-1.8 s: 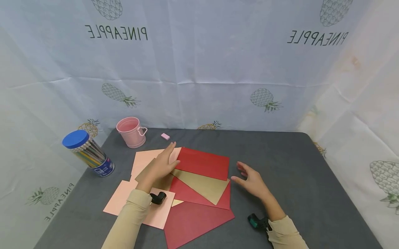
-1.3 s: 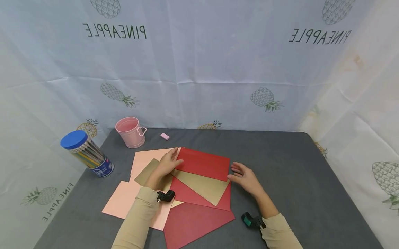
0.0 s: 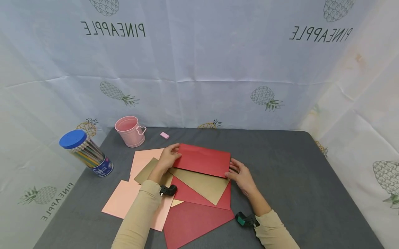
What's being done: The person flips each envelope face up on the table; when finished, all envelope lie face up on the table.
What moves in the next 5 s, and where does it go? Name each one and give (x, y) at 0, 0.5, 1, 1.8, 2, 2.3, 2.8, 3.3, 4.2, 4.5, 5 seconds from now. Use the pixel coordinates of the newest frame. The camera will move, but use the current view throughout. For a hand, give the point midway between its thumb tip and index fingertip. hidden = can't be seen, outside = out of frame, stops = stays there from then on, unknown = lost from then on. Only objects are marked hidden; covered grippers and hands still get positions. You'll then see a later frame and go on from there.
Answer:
red envelope: (203, 160) (204, 158) (205, 156) (208, 150) (210, 148) (208, 147) (204, 145) (207, 137) (223, 145) (222, 150) (225, 153)
left hand: (179, 150) (180, 148) (180, 146) (188, 142) (194, 141) (207, 144) (214, 146) (211, 141) (203, 141) (199, 142) (195, 141)
right hand: (229, 167) (229, 165) (230, 163) (234, 155) (233, 153) (230, 152) (223, 152) (214, 155) (218, 155) (240, 147) (257, 143)

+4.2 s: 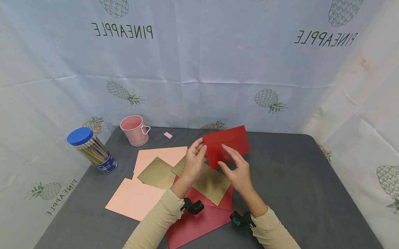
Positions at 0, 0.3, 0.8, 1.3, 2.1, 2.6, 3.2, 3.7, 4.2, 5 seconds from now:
red envelope: (226, 145) (226, 151) (228, 153) (227, 155) (234, 159) (255, 155) (270, 151) stops
left hand: (207, 141) (203, 142) (199, 141) (197, 141) (206, 146) (229, 142) (244, 142) (249, 144) (250, 145) (240, 140)
right hand: (222, 155) (243, 148) (260, 145) (258, 148) (266, 152) (284, 148) (295, 146) (297, 146) (296, 147) (294, 143)

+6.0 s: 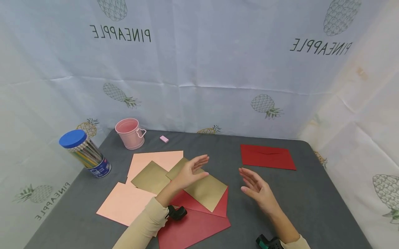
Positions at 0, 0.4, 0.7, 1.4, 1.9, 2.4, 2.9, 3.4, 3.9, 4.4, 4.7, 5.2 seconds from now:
gold envelope: (199, 186) (199, 186) (199, 186) (195, 183) (196, 182) (201, 180) (203, 179) (206, 178) (208, 173) (207, 173) (207, 173) (207, 166)
left hand: (208, 166) (185, 167) (180, 167) (180, 168) (180, 168) (179, 166) (180, 167) (179, 167) (181, 165) (181, 165) (181, 165) (181, 158)
right hand: (244, 181) (227, 196) (226, 200) (222, 201) (224, 199) (228, 193) (229, 191) (234, 187) (236, 185) (236, 186) (236, 185) (236, 177)

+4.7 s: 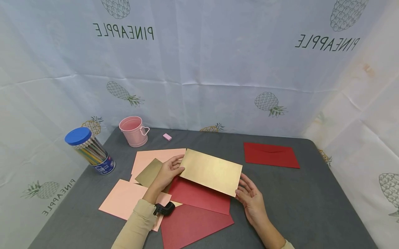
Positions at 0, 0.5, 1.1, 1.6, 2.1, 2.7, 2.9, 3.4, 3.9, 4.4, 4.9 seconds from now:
gold envelope: (211, 172) (212, 164) (214, 156) (213, 145) (217, 143) (226, 156) (225, 158) (226, 165) (229, 163) (236, 163) (251, 169)
left hand: (184, 163) (184, 156) (211, 160) (219, 159) (218, 158) (210, 158) (205, 158) (200, 162) (200, 155) (206, 155) (223, 161)
right hand: (239, 183) (239, 175) (235, 167) (226, 168) (219, 172) (233, 165) (247, 158) (261, 154) (262, 157) (270, 159) (283, 166)

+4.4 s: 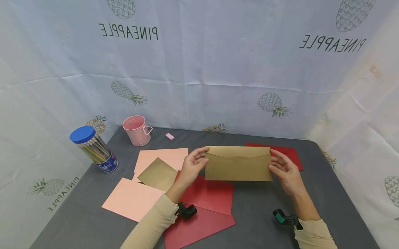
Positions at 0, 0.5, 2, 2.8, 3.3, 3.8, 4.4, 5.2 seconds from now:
gold envelope: (238, 163) (253, 170) (275, 165) stops
left hand: (208, 155) (226, 161) (252, 162) (251, 159) (243, 162) (215, 171) (181, 173) (176, 176)
right hand: (273, 160) (285, 167) (302, 164) (304, 165) (308, 164) (281, 176) (241, 187) (233, 197)

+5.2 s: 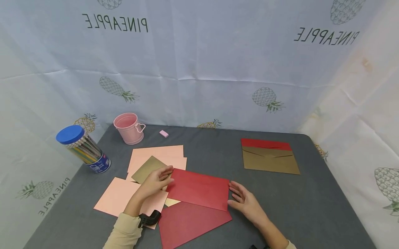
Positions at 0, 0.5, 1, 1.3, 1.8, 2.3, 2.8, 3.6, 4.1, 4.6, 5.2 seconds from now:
red envelope: (198, 190) (199, 189) (200, 187) (201, 187) (200, 186) (202, 183) (202, 184) (206, 179) (208, 177) (212, 169) (216, 152)
left hand: (171, 175) (175, 175) (175, 172) (174, 172) (173, 171) (173, 171) (173, 170) (177, 164) (178, 162) (182, 156) (215, 161)
right hand: (230, 193) (228, 198) (228, 194) (228, 194) (228, 192) (231, 191) (231, 191) (237, 188) (239, 186) (242, 179) (235, 169)

